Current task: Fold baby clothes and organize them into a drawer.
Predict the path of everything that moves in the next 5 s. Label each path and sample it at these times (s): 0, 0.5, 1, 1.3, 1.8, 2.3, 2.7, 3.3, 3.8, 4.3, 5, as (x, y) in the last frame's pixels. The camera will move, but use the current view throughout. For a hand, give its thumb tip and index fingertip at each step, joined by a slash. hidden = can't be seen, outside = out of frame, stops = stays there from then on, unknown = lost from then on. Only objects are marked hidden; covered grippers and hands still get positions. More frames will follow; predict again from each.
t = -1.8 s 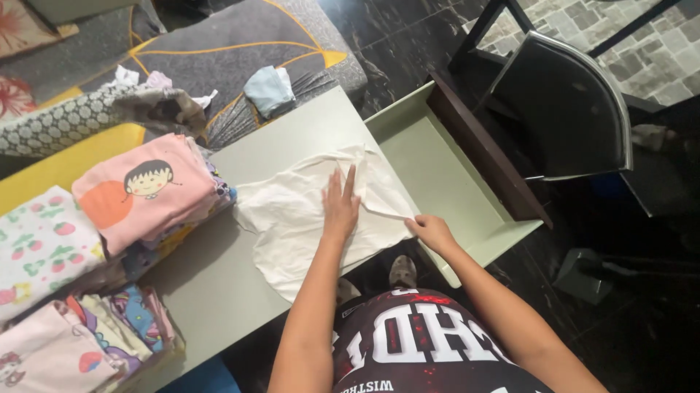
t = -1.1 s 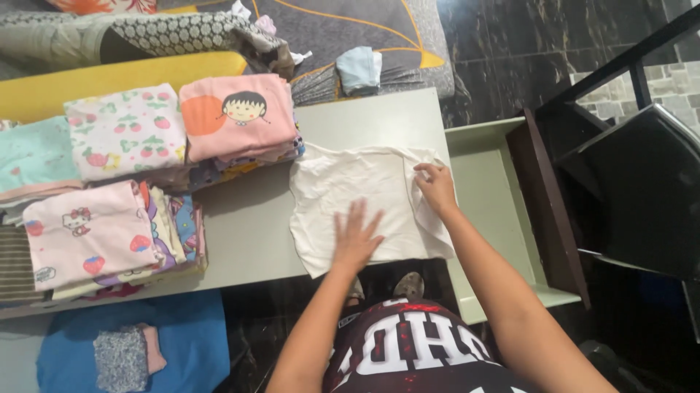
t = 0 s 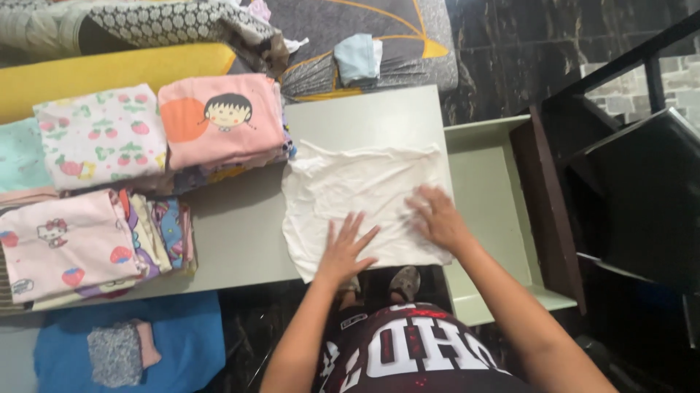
white baby shirt with colorful lettering: (366, 207) (363, 214) (359, 207) (357, 215) (365, 214) (357, 225) (357, 225) (358, 225) (354, 229) (361, 224) (333, 231)
left hand: (378, 259)/(377, 225) (294, 284)/(303, 270) (293, 244)/(288, 242) (294, 247)/(282, 247) (307, 176)/(287, 167) (287, 221)/(289, 213) (311, 257)/(299, 220) (328, 246)/(322, 215) (412, 224)/(417, 193) (364, 255)/(355, 196) (302, 272)/(292, 216)
right hand: (415, 220)/(410, 197) (438, 265)/(430, 259) (429, 224)/(438, 213) (430, 223)/(443, 215) (416, 169)/(420, 145) (433, 198)/(428, 192) (426, 209)/(443, 202) (430, 204)/(440, 199) (436, 208)/(442, 205) (431, 210)/(444, 211) (367, 223)/(377, 209)

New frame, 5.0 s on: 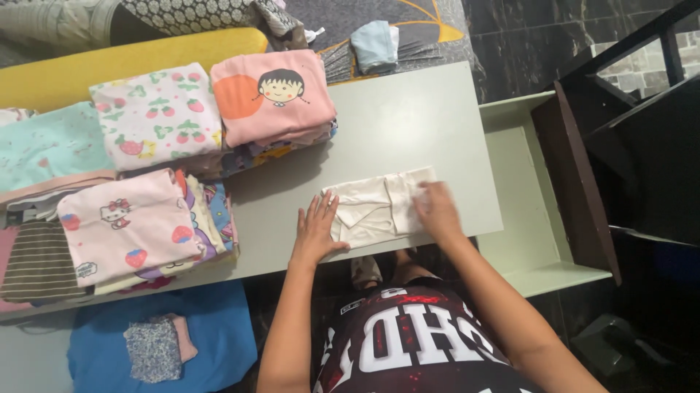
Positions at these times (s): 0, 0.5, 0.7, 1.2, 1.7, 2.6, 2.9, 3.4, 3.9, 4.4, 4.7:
white baby shirt with colorful lettering: (377, 209) (402, 202) (386, 210) (379, 211) (374, 218) (352, 218) (294, 223) (271, 234) (256, 256) (240, 262) (240, 262)
left hand: (347, 252)/(335, 196) (373, 246)/(355, 201) (382, 245)/(356, 200) (358, 240)/(344, 205) (341, 215)/(337, 213) (361, 247)/(327, 212) (308, 252)/(276, 234) (289, 268)/(262, 253) (245, 292)/(237, 289) (122, 343)/(104, 339) (26, 319)/outside
right hand: (413, 199)/(420, 185) (445, 189)/(449, 181) (421, 202)/(425, 183) (366, 249)/(364, 231) (369, 250)/(364, 219) (363, 255)/(355, 222) (313, 253)/(297, 226) (294, 267)/(273, 242) (283, 280)/(258, 264) (172, 327)/(142, 330) (127, 275)/(103, 223)

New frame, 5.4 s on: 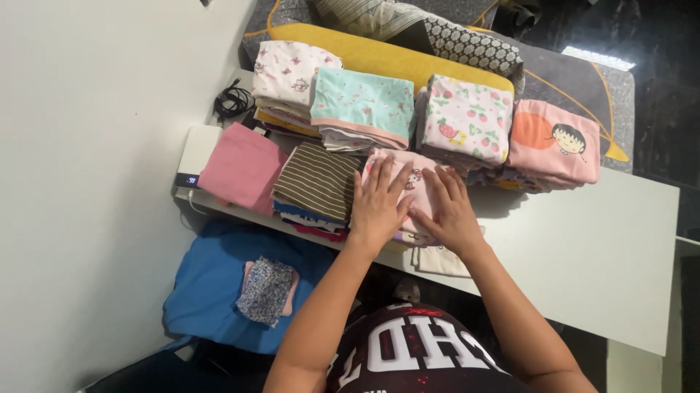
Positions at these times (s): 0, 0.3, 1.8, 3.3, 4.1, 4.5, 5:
folded clothes stack with pink Hello Kitty top: (407, 194) (407, 194) (411, 193) (407, 192) (444, 252) (466, 264) (482, 295)
left hand: (411, 198)/(410, 162) (423, 196)/(421, 159) (415, 203)/(397, 163) (369, 236)/(383, 231) (408, 201)/(425, 186) (451, 210)/(461, 190) (529, 301)/(537, 263)
right hand: (412, 212)/(427, 171) (418, 210)/(432, 172) (453, 190)/(432, 191) (445, 207)/(423, 202) (470, 234)/(453, 223) (550, 236)/(557, 198) (480, 323)/(498, 291)

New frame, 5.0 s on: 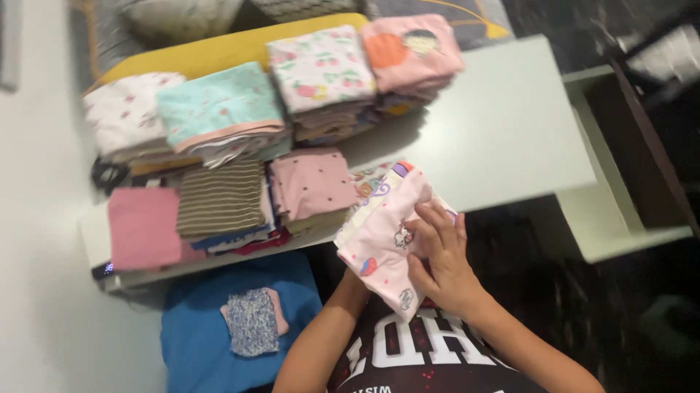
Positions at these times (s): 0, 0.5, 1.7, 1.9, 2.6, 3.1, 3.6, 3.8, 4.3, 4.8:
folded clothes stack with pink Hello Kitty top: (394, 238) (542, 275) outside outside outside outside outside outside (629, 210) (587, 227)
left hand: (420, 226)/(418, 184) (496, 249)/(525, 252) outside outside outside outside outside outside/(688, 158) (599, 202)/(592, 192) (554, 215)/(553, 216)
right hand: (412, 261)/(410, 224) (583, 301)/(571, 279) outside outside outside outside outside outside (644, 213)/(645, 192) (601, 231)/(597, 209)

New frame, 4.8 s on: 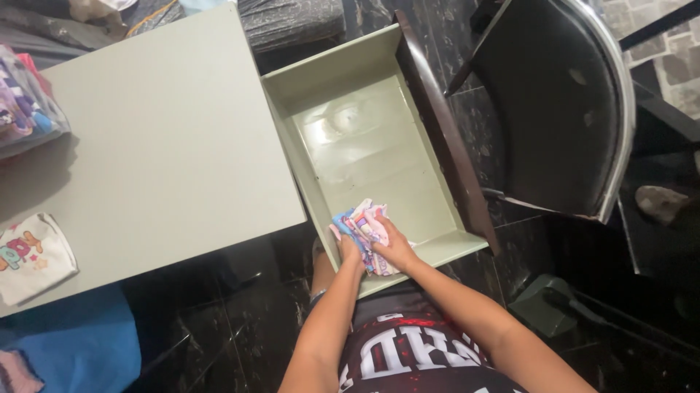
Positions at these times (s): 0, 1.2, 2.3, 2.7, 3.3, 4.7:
left hand: (343, 219)/(355, 216) (355, 223)/(342, 220) (365, 259)/(356, 241) (257, 321)/(247, 298) outside/(23, 342) outside
right hand: (374, 243)/(378, 215) (369, 217)/(382, 202) (361, 252)/(372, 221) (234, 347)/(223, 315) outside outside

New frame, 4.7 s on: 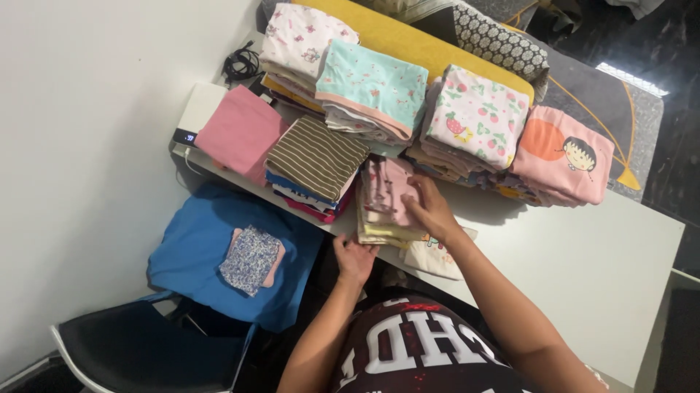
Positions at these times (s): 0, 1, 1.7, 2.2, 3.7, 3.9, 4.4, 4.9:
folded pink clothes bundle with polka-dot top: (394, 191) (447, 229) (630, 335) (658, 334) (642, 331) (687, 338) outside (693, 388)
folded cream and yellow clothes stack: (385, 227) (417, 237) (668, 316) outside stops
left hand: (346, 234)/(365, 224) (399, 236)/(412, 234) (567, 303)/(576, 305) (626, 311)/(620, 295) (618, 304)/(603, 298) (674, 306)/(674, 314) (699, 346)/outside outside
right hand: (406, 197)/(410, 181) (457, 250)/(470, 216) (621, 359)/(670, 326) (631, 361)/(668, 334) (650, 337)/(692, 329) (670, 341)/outside outside outside

